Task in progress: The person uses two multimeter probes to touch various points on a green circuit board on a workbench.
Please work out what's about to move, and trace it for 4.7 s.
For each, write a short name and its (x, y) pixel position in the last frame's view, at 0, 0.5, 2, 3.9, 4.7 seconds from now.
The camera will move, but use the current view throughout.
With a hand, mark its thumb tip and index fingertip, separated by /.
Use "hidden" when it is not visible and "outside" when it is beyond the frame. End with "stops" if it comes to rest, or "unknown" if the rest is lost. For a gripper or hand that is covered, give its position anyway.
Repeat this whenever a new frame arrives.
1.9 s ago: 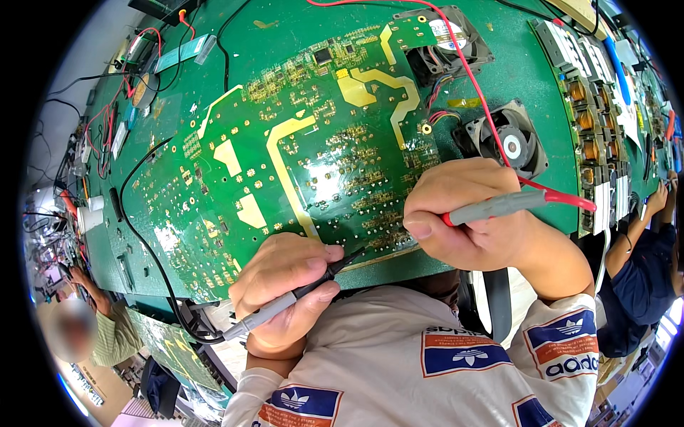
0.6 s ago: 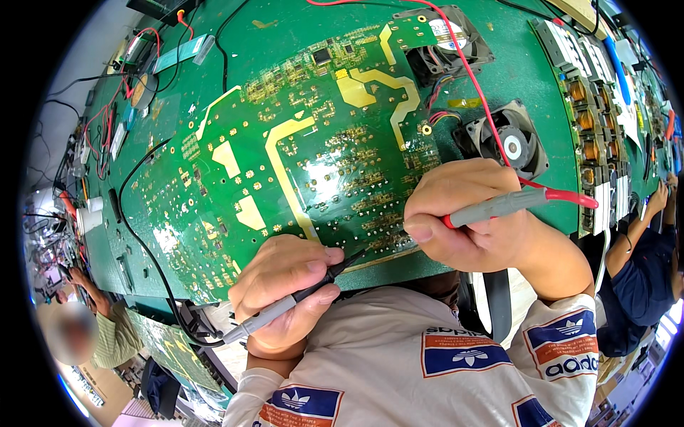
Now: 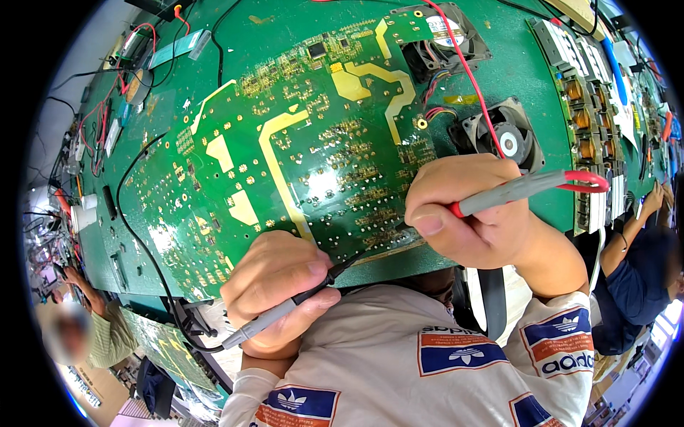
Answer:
red and grey multimeter probe: (483, 201) (503, 168) (478, 177) (482, 213) (484, 217)
black and grey multimeter probe: (291, 304) (307, 307) (330, 316) stops
left hand: (347, 295)/(320, 269) (357, 301)/(329, 281) (363, 302)/(346, 291) stops
right hand: (405, 221)/(417, 218) (469, 204)/(460, 179) (464, 187)/(456, 182) (467, 228)/(463, 211) (469, 231)/(466, 217)

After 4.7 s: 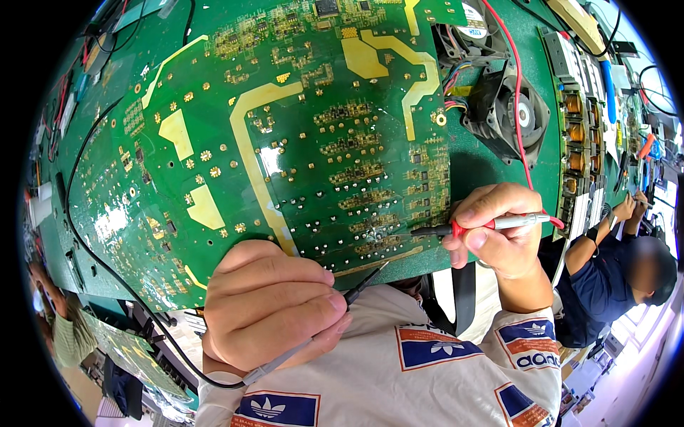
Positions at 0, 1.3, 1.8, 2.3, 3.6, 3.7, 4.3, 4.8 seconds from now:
right hand: (466, 237)/(466, 223) (466, 234)/(464, 222) (463, 237)/(458, 222) (465, 234)/(461, 221) (456, 242)/(452, 226) stops

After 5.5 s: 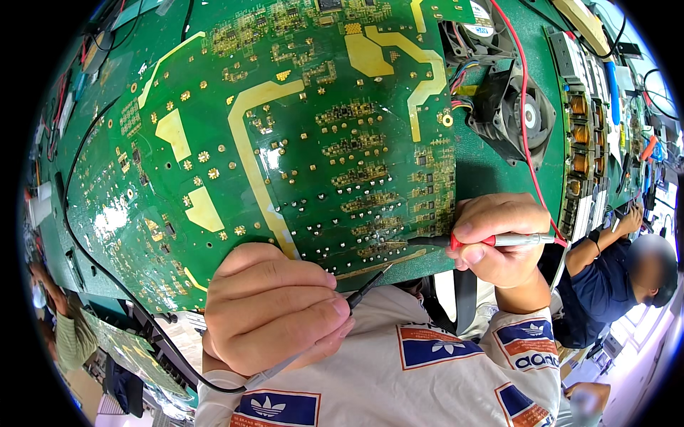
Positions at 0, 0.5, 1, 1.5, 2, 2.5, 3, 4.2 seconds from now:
red and grey multimeter probe: (484, 240) (484, 241) (487, 243) (486, 246) (483, 238) (480, 234) (479, 229) (478, 224)
right hand: (452, 253)/(454, 235) (453, 255)/(454, 236) (456, 255)/(458, 240) (453, 255)/(456, 237) (451, 253)/(451, 234) (447, 253)/(449, 232) (449, 247)/(448, 227) (455, 239)/(451, 223)

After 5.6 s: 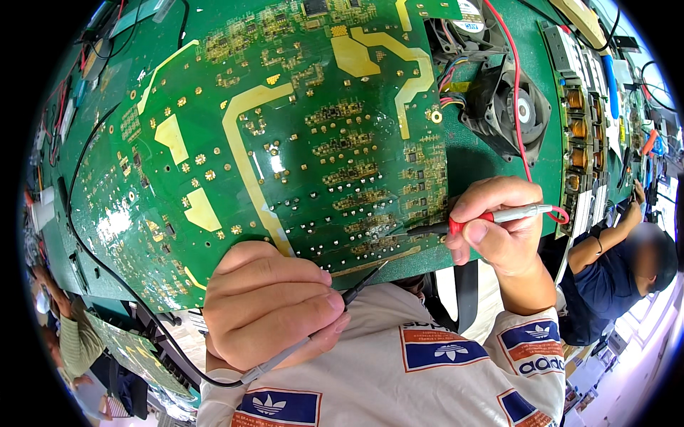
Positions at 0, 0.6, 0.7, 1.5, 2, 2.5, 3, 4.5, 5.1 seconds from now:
red and grey multimeter probe: (481, 219) (477, 217) (479, 215) (478, 216) (495, 216) (501, 227) (494, 221) (493, 215) (490, 212)
right hand: (461, 228)/(456, 218) (458, 228)/(450, 219) (460, 227)/(452, 217) (457, 228)/(451, 213) (485, 227)/(479, 216) (467, 238)/(473, 222) (465, 231)/(469, 214) (469, 225)/(466, 212) (470, 220)/(461, 212)

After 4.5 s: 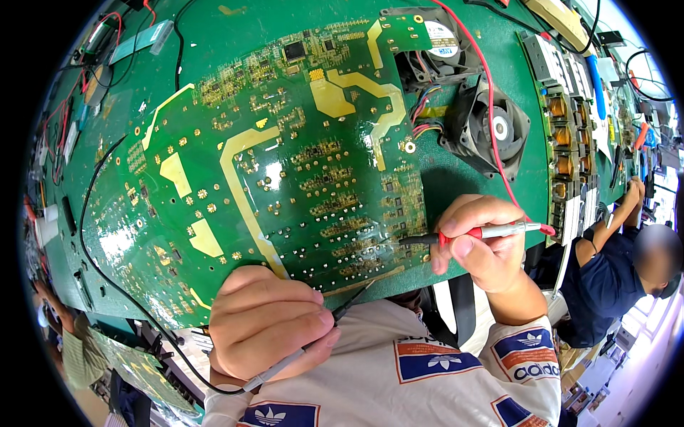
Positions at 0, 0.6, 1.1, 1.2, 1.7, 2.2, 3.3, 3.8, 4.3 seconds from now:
right hand: (450, 243)/(446, 232) (451, 239)/(441, 232) (452, 240)/(444, 232) (452, 239)/(445, 232) (452, 240)/(445, 233) (449, 238)/(440, 231) (460, 237)/(449, 226) (444, 259)/(444, 224) (439, 251)/(439, 227)

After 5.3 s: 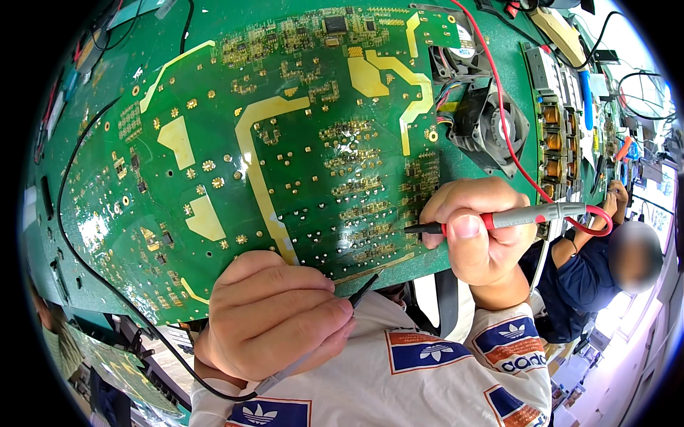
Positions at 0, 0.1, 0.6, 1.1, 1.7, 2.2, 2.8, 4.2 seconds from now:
red and grey multimeter probe: (487, 221) (488, 221) (487, 221) (488, 220) (488, 222) (489, 221) (491, 220) (551, 71)
black and grey multimeter probe: (321, 339) (321, 339) (320, 339) (320, 339) (319, 339) (319, 339) (318, 340) (288, 341)
left hand: (349, 317)/(335, 313) (349, 316)/(336, 312) (349, 316)/(336, 312) (350, 316)/(337, 311) (349, 316)/(335, 313) (350, 318)/(334, 313) (349, 318)/(335, 312) (326, 329)/(324, 318)
right hand: (447, 217)/(440, 211) (434, 216)/(437, 214) (434, 217)/(438, 211) (456, 216)/(441, 208) (447, 216)/(440, 212) (432, 217)/(439, 214) (454, 215)/(442, 204) (559, 62)/(528, 38)

